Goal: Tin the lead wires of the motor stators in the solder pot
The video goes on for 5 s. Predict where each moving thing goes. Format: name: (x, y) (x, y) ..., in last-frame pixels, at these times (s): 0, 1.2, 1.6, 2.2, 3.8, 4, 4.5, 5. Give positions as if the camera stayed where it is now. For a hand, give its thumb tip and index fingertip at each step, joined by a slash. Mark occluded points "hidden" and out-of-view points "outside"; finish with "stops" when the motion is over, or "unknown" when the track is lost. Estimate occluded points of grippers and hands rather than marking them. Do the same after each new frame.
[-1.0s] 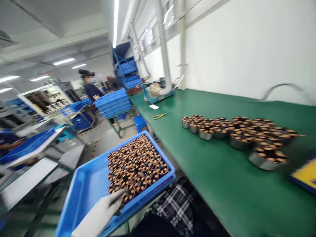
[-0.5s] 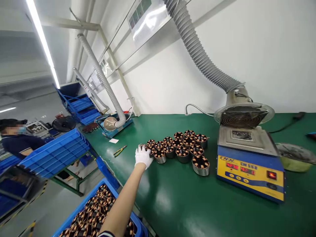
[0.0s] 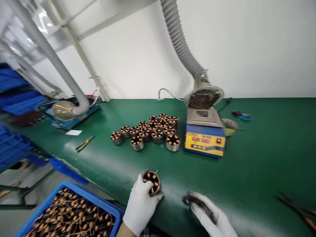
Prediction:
copper-wound motor stator: (151, 184) (203, 236) (203, 236) (199, 227) (210, 219) (206, 223) (198, 216) (193, 211)
red-handled cutting pliers: (299, 209) outside outside outside outside stops
left hand: (155, 193)/(155, 191) outside outside outside outside/(198, 190) (191, 181)/(187, 180) (174, 172)/(173, 173) (202, 190)/(201, 187)
right hand: (194, 201)/(187, 194) outside outside (273, 208)/(284, 206) (214, 211)/(187, 197) (215, 216)/(187, 204) (188, 228)/(191, 191) unknown

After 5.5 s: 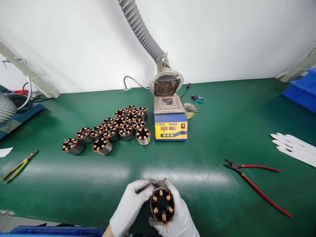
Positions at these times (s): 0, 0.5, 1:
left hand: (154, 181)/(154, 182) (157, 177)/(154, 173) (161, 183)/(156, 176)
right hand: (153, 216)/(165, 181) (155, 216)/(170, 177) (154, 214)/(170, 175)

